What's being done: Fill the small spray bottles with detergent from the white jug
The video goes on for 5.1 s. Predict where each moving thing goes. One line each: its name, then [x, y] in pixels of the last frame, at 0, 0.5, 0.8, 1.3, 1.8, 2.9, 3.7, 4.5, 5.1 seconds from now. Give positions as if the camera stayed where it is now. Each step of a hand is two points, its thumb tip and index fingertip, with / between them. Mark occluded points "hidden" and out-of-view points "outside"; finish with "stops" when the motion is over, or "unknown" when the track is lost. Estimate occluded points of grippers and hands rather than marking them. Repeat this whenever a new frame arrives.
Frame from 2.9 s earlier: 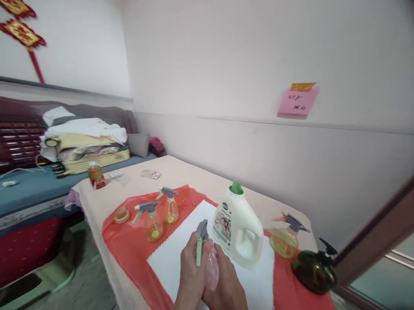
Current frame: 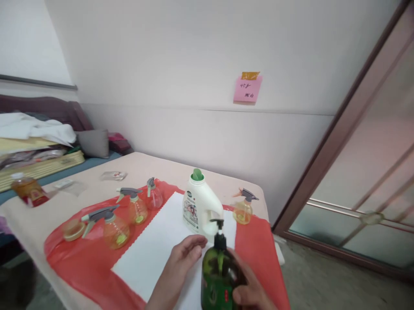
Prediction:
dark green bottle: [220, 280] [204, 273] [208, 270] [204, 267] [204, 268] [203, 267] [203, 268] [230, 229] [216, 175]
black pump head with tube: [219, 233] [183, 232] [188, 232] [181, 231] [183, 231] [182, 231] [183, 231] [151, 227] [151, 227]
left hand: [200, 244]/[205, 239] [188, 235]/[194, 234] [189, 235]/[195, 231] [185, 231]/[189, 229] [186, 233]/[190, 230] [187, 234]/[191, 233] [186, 233]/[190, 233] [146, 223]/[152, 223] [151, 224]/[157, 223]
right hand: [237, 292]/[216, 248] [226, 260]/[194, 272] [224, 255]/[198, 272] [202, 301]/[217, 251] [219, 269]/[202, 255] [222, 264]/[200, 258] [221, 276]/[209, 254] [249, 237]/[239, 219] [221, 176]/[226, 163]

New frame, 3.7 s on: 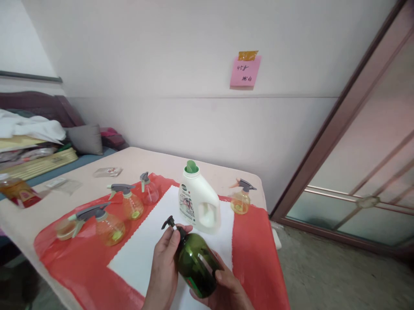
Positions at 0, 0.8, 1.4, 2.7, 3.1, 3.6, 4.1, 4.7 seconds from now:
dark green bottle: [197, 263] [225, 222] [209, 167] [198, 155] [225, 224] [213, 254] [207, 255] [206, 259]
black pump head with tube: [174, 227] [143, 224] [145, 224] [144, 225] [143, 224] [148, 224] [164, 226] [178, 227]
left hand: [178, 230]/[183, 228] [138, 220]/[144, 220] [143, 221]/[149, 219] [142, 222]/[148, 220] [142, 221]/[148, 220] [145, 220]/[151, 219] [161, 222]/[166, 221] [182, 228]/[190, 226]
right hand: [215, 271]/[204, 248] [244, 230]/[234, 211] [214, 167]/[220, 153] [194, 150]/[205, 135] [244, 221]/[232, 209] [230, 253]/[228, 236] [225, 265]/[227, 239] [227, 253]/[216, 248]

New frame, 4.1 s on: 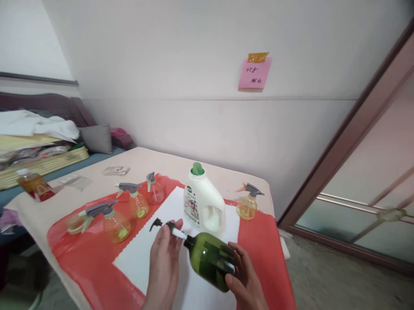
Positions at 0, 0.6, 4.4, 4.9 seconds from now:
dark green bottle: [212, 260] [210, 264] hidden [167, 199]
black pump head with tube: [168, 227] [182, 228] hidden [164, 185]
left hand: [166, 223]/[171, 222] [187, 230]/[194, 229] [136, 219]/[133, 217] [159, 220]/[156, 219]
right hand: [230, 272]/[232, 245] [232, 259]/[220, 253] unknown

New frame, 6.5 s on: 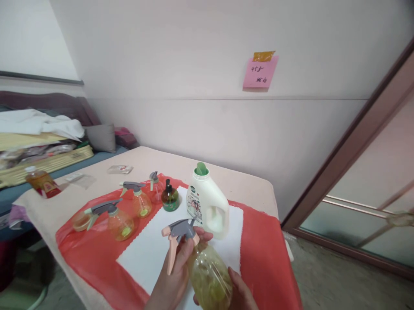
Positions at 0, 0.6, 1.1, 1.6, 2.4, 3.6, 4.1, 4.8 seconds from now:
pale yellow spray bottle body: [210, 278] [209, 276] [208, 276] [205, 270] [206, 272] [219, 165] [203, 150] [234, 189]
grey spray head with peach trigger: [180, 231] [177, 227] [176, 227] [178, 226] [161, 222] [143, 220] stops
left hand: [190, 237]/[197, 232] [188, 232]/[196, 232] [187, 233]/[195, 233] [190, 232]/[190, 228] [172, 223]/[179, 223] [156, 219]/[165, 218] stops
right hand: [226, 265]/[203, 272] [225, 269]/[204, 265] [224, 273]/[204, 262] [226, 274]/[212, 250] [225, 278]/[215, 254] [218, 168]/[223, 149] [193, 143]/[201, 134] [247, 184]/[245, 179]

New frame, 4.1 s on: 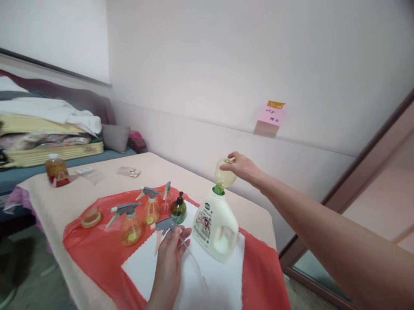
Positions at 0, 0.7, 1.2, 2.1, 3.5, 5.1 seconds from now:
pale yellow spray bottle body: [226, 173] [252, 213] [230, 286] [221, 285] [213, 289] [162, 237]
grey spray head with peach trigger: [165, 226] [169, 227] [154, 232] [200, 237] [201, 238] [162, 223]
left hand: [177, 226]/[182, 228] [179, 226]/[184, 228] [165, 225]/[170, 226] [205, 240]/[209, 242] [208, 243]/[208, 246] [177, 231]/[165, 221]
right hand: [221, 166]/[227, 159] [268, 211]/[262, 206] [254, 285]/[247, 271] [239, 297]/[237, 284] [234, 279]/[213, 282] unknown

